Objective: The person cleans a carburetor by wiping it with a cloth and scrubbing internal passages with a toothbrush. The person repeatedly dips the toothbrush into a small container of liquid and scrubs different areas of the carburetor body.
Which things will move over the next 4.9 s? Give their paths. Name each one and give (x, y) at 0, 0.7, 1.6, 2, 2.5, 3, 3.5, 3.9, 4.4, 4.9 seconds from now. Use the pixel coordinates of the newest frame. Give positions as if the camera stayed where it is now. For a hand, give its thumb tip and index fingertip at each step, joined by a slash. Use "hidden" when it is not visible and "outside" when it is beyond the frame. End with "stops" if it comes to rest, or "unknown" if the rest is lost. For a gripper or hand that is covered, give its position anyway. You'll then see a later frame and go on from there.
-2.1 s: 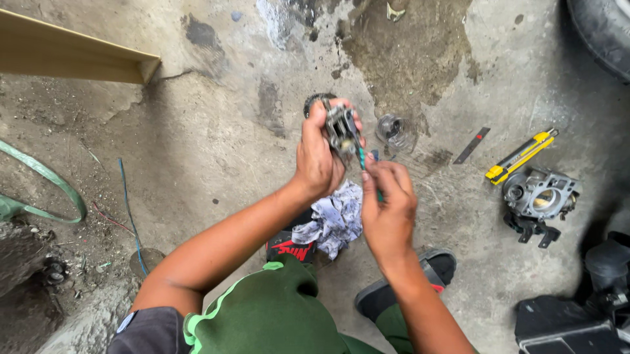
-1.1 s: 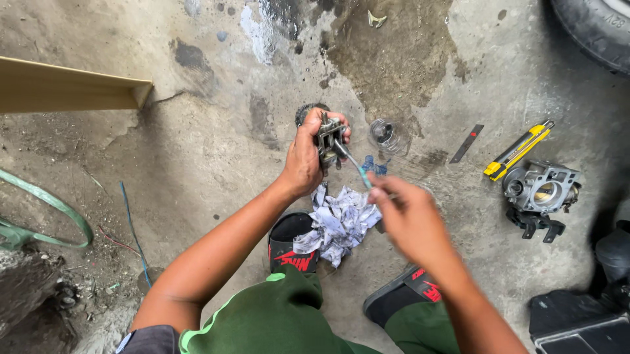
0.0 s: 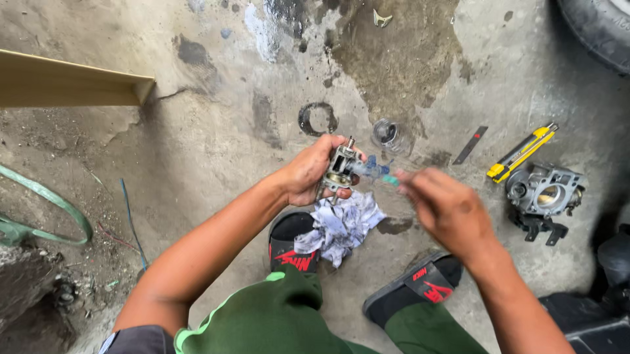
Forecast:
small metal carburetor part: (341, 168) (344, 168) (341, 173) (344, 175) (340, 173) (341, 172) (345, 190) (346, 187) (339, 182) (342, 195)
green-handled toothbrush: (390, 179) (383, 178) (381, 188) (384, 183) (371, 197) (404, 189) (397, 177) (391, 180) (400, 183) (385, 190)
left hand: (342, 134)/(363, 156) (345, 136)/(367, 159) (345, 142)/(364, 166) (347, 144)/(366, 168) (346, 146)/(366, 171) (345, 142)/(366, 169) (365, 170)/(369, 193) (359, 166)/(365, 185) (354, 156)/(359, 182) (363, 175)/(364, 200)
right hand: (401, 194)/(394, 178) (391, 187)/(395, 186) (388, 197)/(393, 195) (387, 194)/(395, 194) (381, 200)/(388, 199) (415, 195)/(424, 191) (404, 178)/(415, 171) (401, 177)/(414, 170) (409, 183)/(427, 178) (394, 188)/(410, 178)

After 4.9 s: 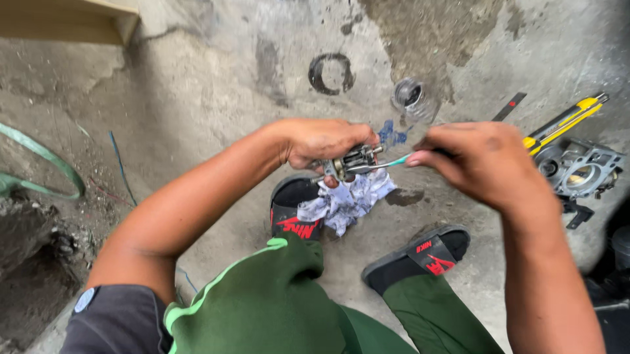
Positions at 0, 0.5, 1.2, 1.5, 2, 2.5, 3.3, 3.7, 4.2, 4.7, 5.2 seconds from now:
small metal carburetor part: (352, 162) (351, 165) (353, 166) (344, 166) (352, 172) (346, 172) (342, 168) (352, 167) (348, 163) (348, 128) (360, 133)
green-handled toothbrush: (402, 160) (402, 159) (387, 168) (397, 181) (390, 164) (392, 163) (388, 167) (384, 173) (384, 168) (439, 168) (402, 150)
left hand: (378, 142)/(377, 169) (374, 142)/(373, 167) (374, 149)/(378, 169) (362, 146)/(366, 168) (368, 165)/(380, 171) (363, 156)/(367, 172) (365, 145)/(366, 168) (372, 143)/(370, 169) (366, 150)/(373, 161) (352, 90)/(368, 124) (362, 95)/(381, 127)
right hand: (413, 159)/(431, 148) (407, 160)/(427, 149) (399, 166)/(419, 154) (408, 178)/(428, 166) (402, 162)/(421, 151) (402, 167)/(418, 156) (400, 166)/(419, 154) (395, 173)/(410, 162) (397, 166)/(418, 155) (444, 170)/(456, 160) (412, 152)/(421, 147)

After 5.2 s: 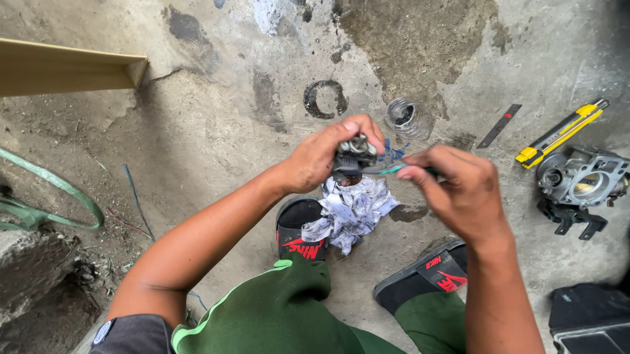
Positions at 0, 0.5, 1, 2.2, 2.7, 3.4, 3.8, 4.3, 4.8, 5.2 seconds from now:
small metal carburetor part: (354, 155) (349, 135) (341, 133) (334, 112) (337, 113) (338, 113) (338, 115) (322, 104) (333, 114) (344, 111)
green-handled toothbrush: (398, 169) (402, 163) (411, 164) (358, 139) (358, 140) (350, 138) (354, 142) (348, 153) (362, 145) (360, 160)
left hand: (353, 120)/(375, 148) (337, 96)/(367, 113) (334, 91)/(359, 111) (310, 75)/(342, 83) (318, 77)/(340, 86) (318, 81)/(343, 89) (320, 83)/(347, 92) (310, 75)/(335, 82) (315, 73)/(345, 86) (335, 98)/(342, 104)
right hand: (408, 170)/(417, 165) (415, 166)/(425, 162) (413, 183)/(416, 154) (366, 169)/(361, 150) (368, 170)/(365, 146) (364, 166)/(360, 149) (369, 168)/(365, 149) (357, 169)/(356, 152) (363, 168)/(361, 145) (378, 194)/(372, 168)

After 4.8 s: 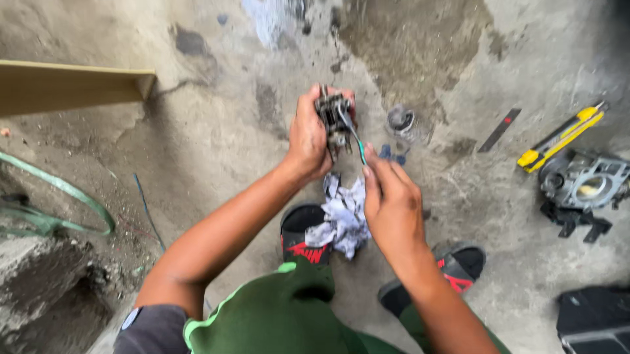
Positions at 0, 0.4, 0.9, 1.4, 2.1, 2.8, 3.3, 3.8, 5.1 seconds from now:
small metal carburetor part: (334, 121) (345, 118) (342, 130) (359, 150) (364, 160) (359, 144) (354, 153) (348, 147) (358, 147)
green-handled toothbrush: (362, 151) (361, 166) (429, 181) (405, 160) (397, 152) (382, 160) (427, 167) (424, 160) (383, 168)
left hand: (316, 82)/(345, 94) (335, 107)/(343, 112) (332, 90)/(350, 108) (361, 115)/(372, 135) (372, 137)/(377, 153) (359, 117)/(371, 135) (358, 117)/(372, 140) (352, 115)/(364, 133) (360, 109)/(370, 128)
right hand: (364, 174)/(361, 151) (379, 199)/(373, 174) (426, 203)/(421, 172) (447, 176)/(430, 158) (411, 146)/(412, 139) (397, 159)/(402, 152) (439, 168)/(447, 164) (432, 159)/(436, 155) (404, 162)/(407, 158)

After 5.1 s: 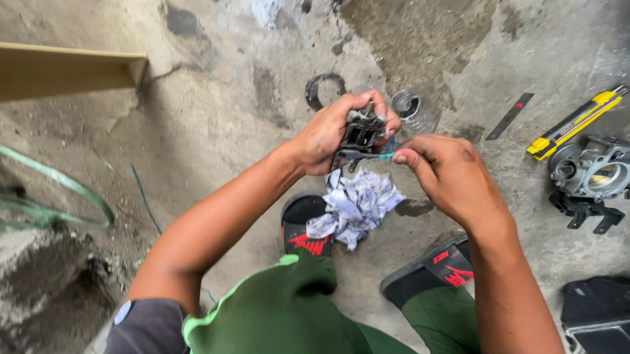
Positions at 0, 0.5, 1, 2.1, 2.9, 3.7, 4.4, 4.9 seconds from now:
small metal carburetor part: (360, 135) (359, 121) (352, 115) (343, 106) (355, 93) (366, 106) (362, 115) (369, 118)
green-handled toothbrush: (387, 156) (383, 152) (452, 150) (360, 154) (418, 158) (437, 131) (425, 131) (422, 135)
left hand: (363, 94)/(374, 114) (360, 82)/(372, 101) (350, 77)/(365, 96) (333, 79)/(350, 87) (362, 88)/(362, 75) (365, 124)/(376, 95) (355, 127)/(376, 102) (374, 139)/(381, 104)
right hand: (409, 150)/(412, 146) (403, 146)/(406, 142) (464, 151)/(462, 150) (369, 153)/(358, 177) (423, 163)/(405, 171) (447, 142)/(450, 127) (438, 141)/(445, 138) (431, 144)/(439, 139)

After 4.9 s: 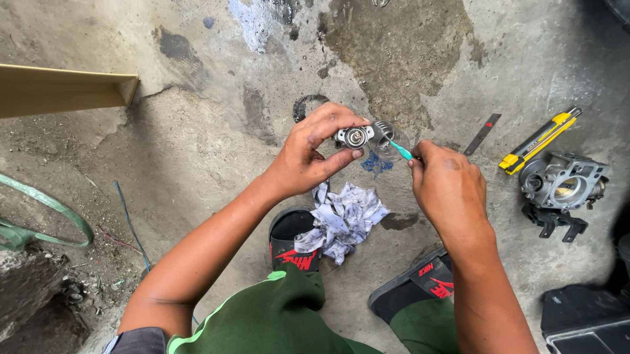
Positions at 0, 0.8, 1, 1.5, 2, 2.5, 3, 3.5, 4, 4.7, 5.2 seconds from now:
small metal carburetor part: (353, 137) (358, 150) (358, 150) (325, 138) (358, 124) (374, 138) (352, 145) (363, 150) (357, 139) (345, 134) (343, 133)
green-handled toothbrush: (404, 152) (405, 156) (405, 156) (426, 172) (441, 161) (440, 124) (365, 134) (375, 127) (558, 17) outside outside
small clear plastic container: (386, 138) (386, 138) (386, 138) (386, 138) (386, 138) (417, 116) (393, 119) (394, 128) (500, 44) (528, 13) outside
left hand: (359, 156)/(364, 124) (365, 166)/(367, 142) (361, 167)/(364, 145) (331, 134)/(331, 122) (363, 133)/(364, 121) (375, 150)/(369, 137) (352, 158)/(360, 141) (362, 164)/(376, 139) (357, 152)/(365, 135) (347, 144)/(352, 130) (346, 143)/(351, 130)
right hand: (412, 160)/(419, 156) (404, 164)/(416, 149) (402, 166)/(416, 143) (527, 122)/(523, 123) (435, 170)/(448, 158) (445, 141)/(446, 123) (399, 161)/(402, 123) (374, 137)/(396, 96) (495, 13)/(543, 3) outside outside

